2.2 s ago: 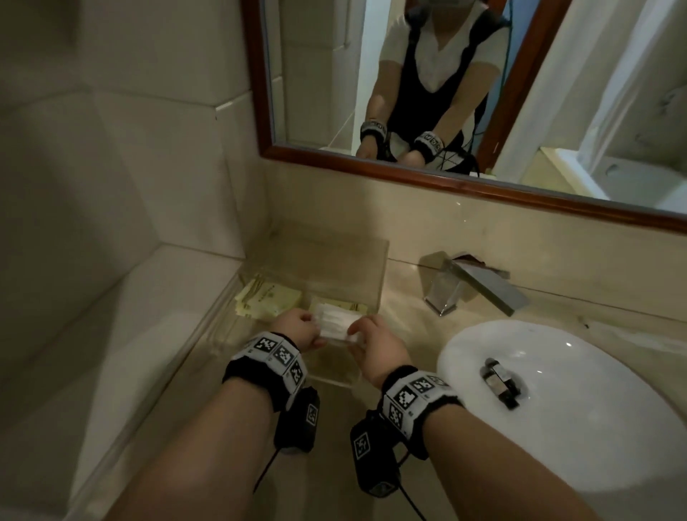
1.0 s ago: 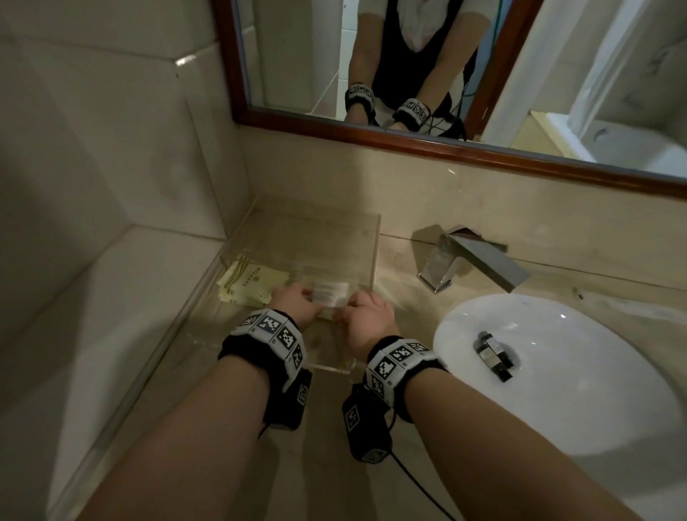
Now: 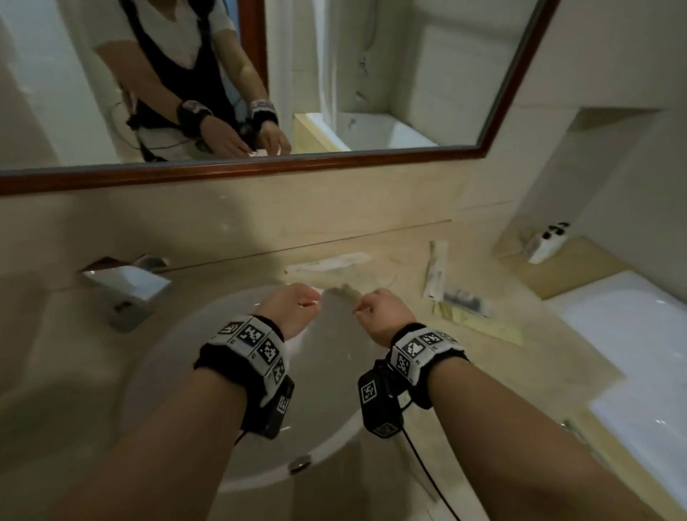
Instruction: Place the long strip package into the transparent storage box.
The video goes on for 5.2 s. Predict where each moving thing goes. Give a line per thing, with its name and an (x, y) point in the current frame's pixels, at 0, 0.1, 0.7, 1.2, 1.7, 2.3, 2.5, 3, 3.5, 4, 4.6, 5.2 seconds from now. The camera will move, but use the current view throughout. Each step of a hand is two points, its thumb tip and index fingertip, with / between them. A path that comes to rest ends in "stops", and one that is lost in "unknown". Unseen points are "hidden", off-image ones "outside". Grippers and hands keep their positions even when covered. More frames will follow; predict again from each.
long yellow strip package: hidden hidden (434, 340) (434, 340) (434, 340) (432, 336) (428, 333) (396, 306) (224, 332) outside outside outside
left hand: (321, 302)/(322, 296) (345, 299)/(344, 293) (414, 296)/(410, 293) (420, 303)/(414, 300) (405, 321)/(405, 307) (392, 321)/(386, 305) (397, 324)/(393, 310) (370, 306)/(366, 298) (183, 327)/(180, 320) outside outside outside
right hand: (360, 311)/(355, 312) (380, 311)/(375, 311) (446, 308)/(441, 308) (452, 309)/(447, 311) (443, 320)/(442, 324) (434, 350)/(440, 336) (433, 343)/(435, 337) (404, 307)/(408, 313) (240, 343)/(250, 318) outside outside outside

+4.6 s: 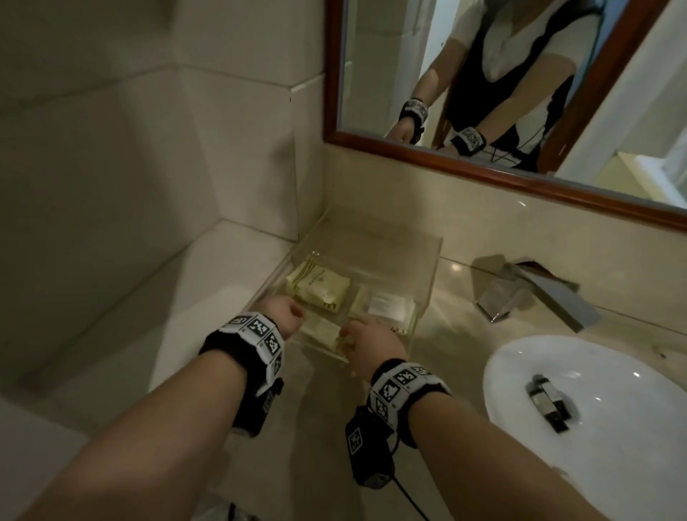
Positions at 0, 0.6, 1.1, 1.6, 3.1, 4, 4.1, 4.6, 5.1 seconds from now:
long yellow strip package: (321, 331) (333, 329) (334, 323) (341, 333) stops
long yellow strip package: outside outside outside outside outside outside outside outside (631, 404)
left hand: (298, 318)/(301, 311) (312, 317)/(305, 318) (315, 317)/(309, 318) (459, 337)/(448, 329) outside outside outside outside (566, 362)/(558, 347)
right hand: (346, 341)/(341, 329) (370, 346)/(360, 328) (365, 335)/(356, 323) (494, 359)/(482, 343) outside outside outside outside (678, 433)/(678, 430)

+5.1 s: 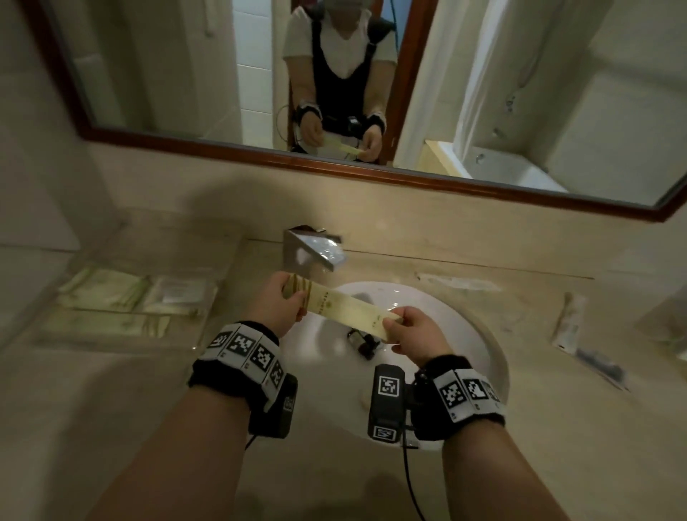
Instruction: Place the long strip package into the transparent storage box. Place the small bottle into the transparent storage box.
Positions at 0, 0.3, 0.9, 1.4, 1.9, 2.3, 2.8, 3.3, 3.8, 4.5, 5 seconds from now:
long yellow strip package: (343, 308) (236, 305) (117, 312) (115, 320) (116, 322) (138, 323) stops
left hand: (301, 291)/(301, 283) (195, 296)/(184, 274) (85, 317)/(65, 292) (87, 319)/(69, 308) (86, 319)/(73, 311) (139, 299)/(135, 293) (313, 315)/(310, 310) (462, 328)/(458, 324) (510, 333)/(503, 332) (524, 338)/(518, 336) (548, 341)/(528, 336)
right hand: (383, 320)/(382, 318) (287, 312)/(288, 310) (178, 315)/(180, 304) (154, 323)/(160, 318) (141, 327)/(153, 324) (174, 320)/(181, 316) (336, 333)/(332, 335) (482, 348)/(475, 349) (576, 353)/(586, 339) (607, 382)/(604, 362) (621, 374)/(614, 377)

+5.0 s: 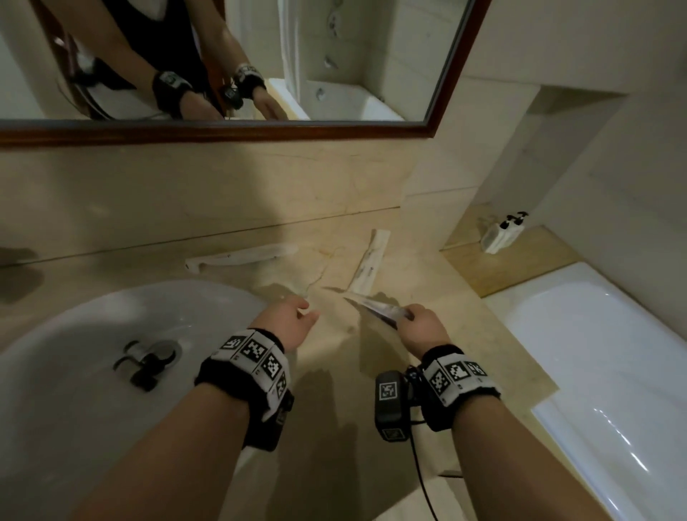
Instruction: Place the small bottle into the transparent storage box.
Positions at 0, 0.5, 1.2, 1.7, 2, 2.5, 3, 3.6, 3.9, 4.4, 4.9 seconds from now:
translucent package with dark item: (378, 308) (198, 316) outside outside outside outside outside outside stops
left hand: (317, 308)/(307, 305) (150, 313)/(149, 277) outside outside outside outside outside outside outside/(2, 348) (125, 345)/(120, 331) (60, 380)/(59, 368)
right hand: (399, 315)/(400, 316) (227, 334)/(216, 307) outside outside outside outside outside outside (69, 357)/(68, 360) (220, 328)/(222, 332) (143, 371)/(158, 361)

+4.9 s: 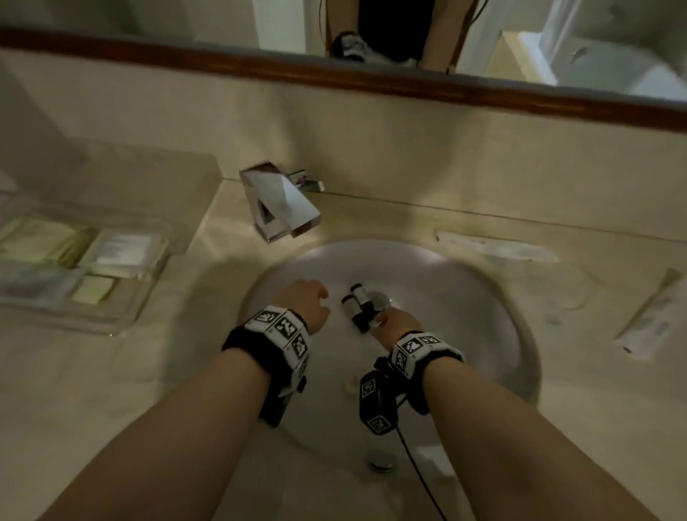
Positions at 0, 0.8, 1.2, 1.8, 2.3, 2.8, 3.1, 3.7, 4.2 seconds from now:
small bottle with black cap: (355, 312) (346, 309) (329, 301) (142, 295) (114, 283) (122, 274) (114, 276) (121, 272) hidden
left hand: (329, 305)/(324, 291) (328, 296)/(327, 281) (318, 306)/(326, 278) (123, 299)/(134, 281) (79, 276)/(96, 270) (95, 270)/(105, 256) (102, 294)/(85, 240) (103, 278)/(98, 262) (131, 284)/(133, 281)
right hand: (372, 320)/(379, 314) (339, 315)/(355, 286) (344, 317)/(349, 310) (146, 309)/(157, 295) (123, 287)/(123, 277) (131, 278)/(128, 269) (120, 273)/(124, 262) (132, 270)/(135, 261) (177, 279)/(182, 273)

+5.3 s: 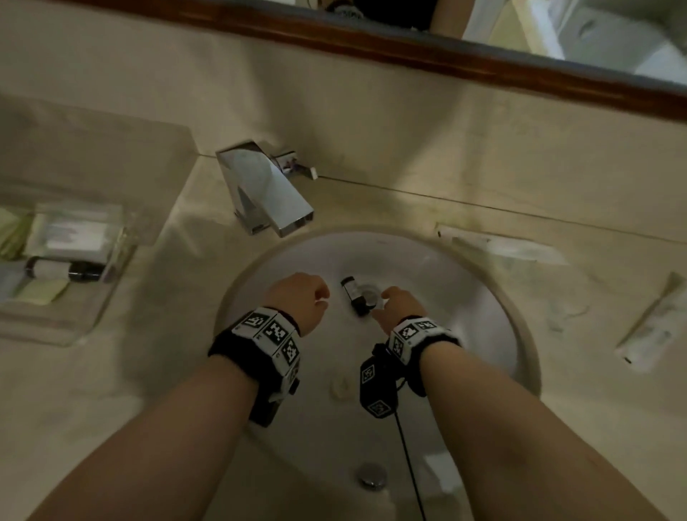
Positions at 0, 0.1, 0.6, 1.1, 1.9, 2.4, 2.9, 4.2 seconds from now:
small bottle with black cap: (355, 295) (355, 295) (349, 297) (365, 299) (320, 340) (181, 316) (49, 316) (70, 285)
left hand: (327, 297)/(325, 291) (328, 291)/(327, 286) (329, 296)/(325, 292) (351, 317)/(351, 282) (307, 350)/(316, 330) (160, 335)/(180, 298) (10, 337)/(28, 303) (32, 280)/(46, 262)
right hand: (375, 309)/(385, 301) (359, 300)/(371, 297) (344, 283)/(358, 306) (367, 316)/(371, 323) (327, 360)/(333, 345) (180, 334)/(198, 307) (60, 334)/(74, 302) (73, 283)/(80, 263)

